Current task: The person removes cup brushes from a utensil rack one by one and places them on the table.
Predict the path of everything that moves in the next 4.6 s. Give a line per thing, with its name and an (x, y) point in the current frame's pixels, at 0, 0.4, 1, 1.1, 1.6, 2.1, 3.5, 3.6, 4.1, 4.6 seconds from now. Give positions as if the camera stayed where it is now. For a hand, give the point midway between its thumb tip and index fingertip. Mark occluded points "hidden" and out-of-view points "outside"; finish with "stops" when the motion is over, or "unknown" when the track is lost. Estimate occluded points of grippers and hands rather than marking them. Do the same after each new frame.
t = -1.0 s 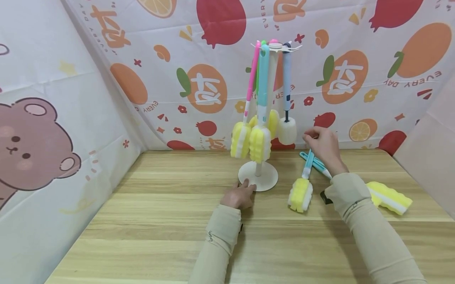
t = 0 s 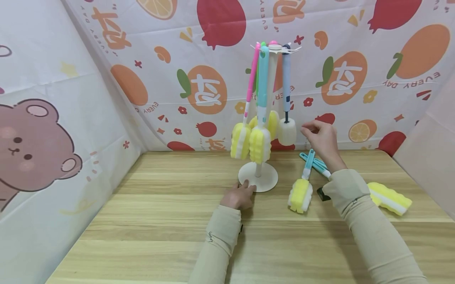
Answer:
right hand: (291, 126) (288, 124) (286, 119) (285, 118) (281, 115) (277, 116) (273, 114) (273, 115) (276, 111) (280, 112)

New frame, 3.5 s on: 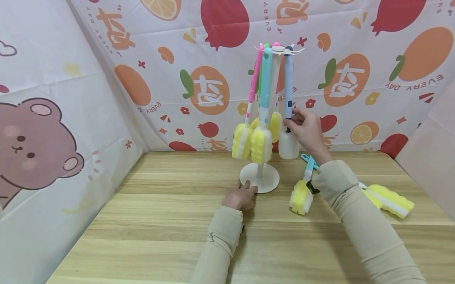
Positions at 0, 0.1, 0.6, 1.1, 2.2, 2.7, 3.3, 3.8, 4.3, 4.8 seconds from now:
blue-handled white sponge brush: (289, 113) (288, 113) (292, 110) (295, 111) (300, 120) (303, 124) (303, 129) (304, 133) (303, 137) (303, 143)
right hand: (275, 115) (275, 116) (279, 112) (282, 113) (289, 123) (291, 127) (290, 133) (290, 137) (290, 140) (289, 147)

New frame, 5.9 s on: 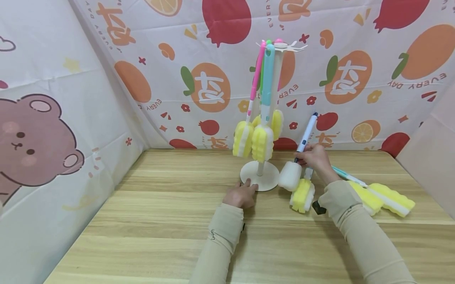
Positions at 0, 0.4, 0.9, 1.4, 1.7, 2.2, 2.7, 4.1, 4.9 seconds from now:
blue-handled white sponge brush: (301, 149) (301, 152) (298, 158) (296, 161) (296, 161) (288, 168) (283, 166) (283, 166) (292, 168)
right hand: (286, 153) (286, 157) (285, 160) (284, 161) (285, 157) (277, 172) (278, 165) (283, 155) (282, 151)

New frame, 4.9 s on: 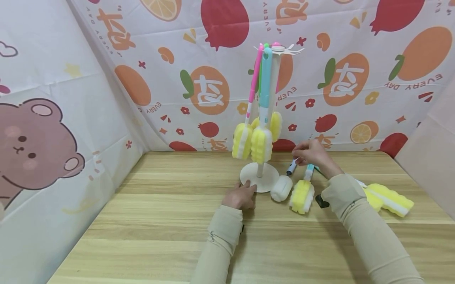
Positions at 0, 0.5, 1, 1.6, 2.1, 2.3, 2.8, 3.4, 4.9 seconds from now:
right hand: (281, 152) (281, 146) (280, 138) (277, 134) (276, 129) (275, 129) (275, 126) (272, 126) (255, 111)

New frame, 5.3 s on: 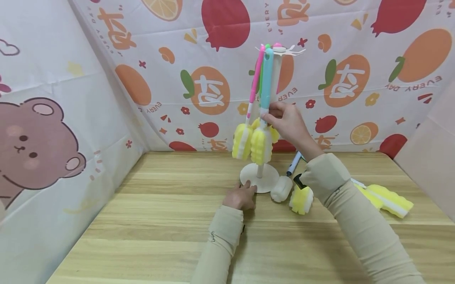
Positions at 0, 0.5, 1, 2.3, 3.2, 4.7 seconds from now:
teal-handled yellow sponge brush: (264, 113) (268, 114) (269, 114) (275, 119) (284, 125) (302, 127)
right hand: (252, 111) (252, 112) (253, 113) (259, 116) (270, 126) (286, 130)

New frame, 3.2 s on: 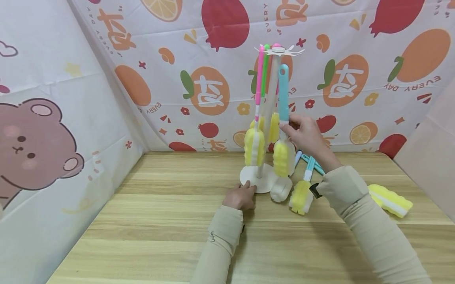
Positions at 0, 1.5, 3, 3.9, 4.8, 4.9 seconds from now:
teal-handled yellow sponge brush: (284, 125) (301, 127) (308, 139) (314, 148) (318, 154) (318, 155)
right hand: (269, 126) (285, 129) (294, 139) (298, 146) (303, 152) (304, 154)

